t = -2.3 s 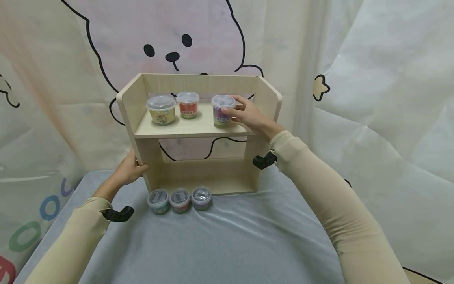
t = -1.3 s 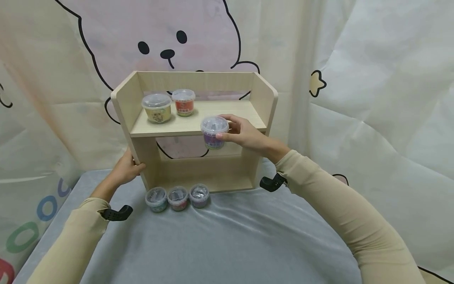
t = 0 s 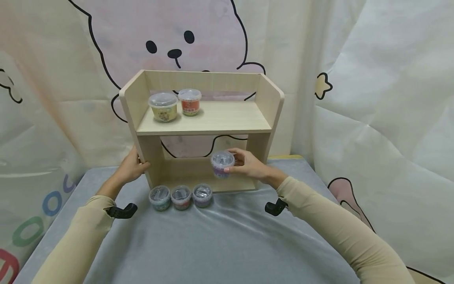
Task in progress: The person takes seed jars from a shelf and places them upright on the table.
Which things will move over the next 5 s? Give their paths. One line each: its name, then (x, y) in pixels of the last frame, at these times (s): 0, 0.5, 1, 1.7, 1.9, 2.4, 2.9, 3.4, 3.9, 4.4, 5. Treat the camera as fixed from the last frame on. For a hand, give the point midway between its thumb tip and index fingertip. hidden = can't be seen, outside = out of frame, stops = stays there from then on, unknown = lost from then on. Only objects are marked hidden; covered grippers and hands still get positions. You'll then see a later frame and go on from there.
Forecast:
seed jar with purple label: (223, 164) (225, 174) (225, 181) (225, 192) stops
right hand: (227, 162) (230, 173) (230, 181) (229, 192) (228, 194) (227, 193) (230, 184) (228, 170) (219, 155) (210, 131) (205, 105)

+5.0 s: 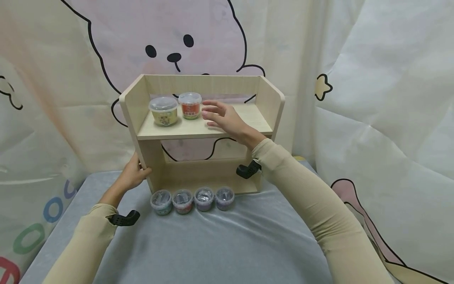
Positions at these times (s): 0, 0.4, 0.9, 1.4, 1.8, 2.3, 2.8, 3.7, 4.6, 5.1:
seed jar with red label: (190, 106) (190, 106) (190, 105) (190, 105) (189, 106) (194, 106) (205, 104) (243, 134) (242, 161) (245, 167)
right hand: (206, 108) (204, 100) (200, 94) (195, 97) (193, 99) (194, 100) (210, 100) (250, 130) (248, 158) (251, 163)

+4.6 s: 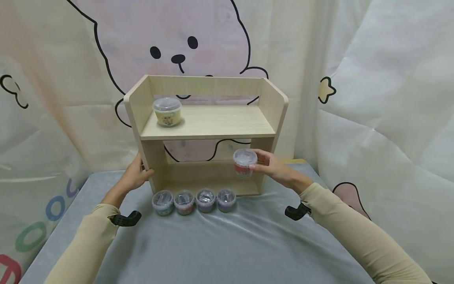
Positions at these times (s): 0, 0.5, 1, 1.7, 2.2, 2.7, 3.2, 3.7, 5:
seed jar with red label: (245, 163) (248, 168) (248, 177) (247, 190) (245, 194) (245, 197) stops
right hand: (250, 160) (254, 165) (254, 174) (253, 188) (252, 194) (251, 197) (254, 189) (252, 176) (206, 140)

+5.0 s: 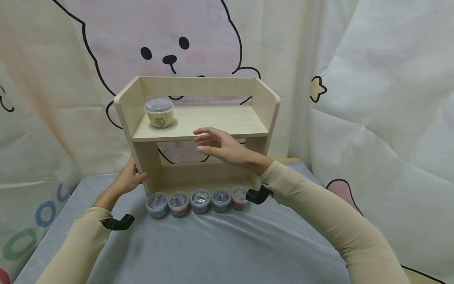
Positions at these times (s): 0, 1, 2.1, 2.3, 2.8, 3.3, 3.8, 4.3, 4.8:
seed jar with yellow label: (160, 113) (160, 113) (159, 113) (158, 113) (159, 115) (161, 116) (165, 119) (177, 118) (192, 124)
right hand: (199, 141) (177, 112) (165, 102) (163, 102) (161, 106) (163, 108) (167, 109) (182, 108) (196, 115)

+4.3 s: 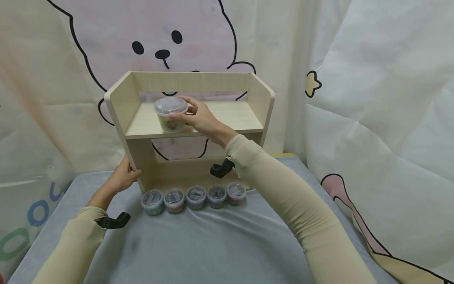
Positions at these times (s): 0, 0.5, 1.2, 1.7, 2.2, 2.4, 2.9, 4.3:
seed jar with yellow label: (171, 114) (186, 121) (197, 135) (212, 147) (230, 160) (236, 166) (249, 172) (257, 193)
right hand: (176, 105) (191, 112) (202, 129) (218, 142) (235, 155) (242, 161) (256, 167) (264, 191)

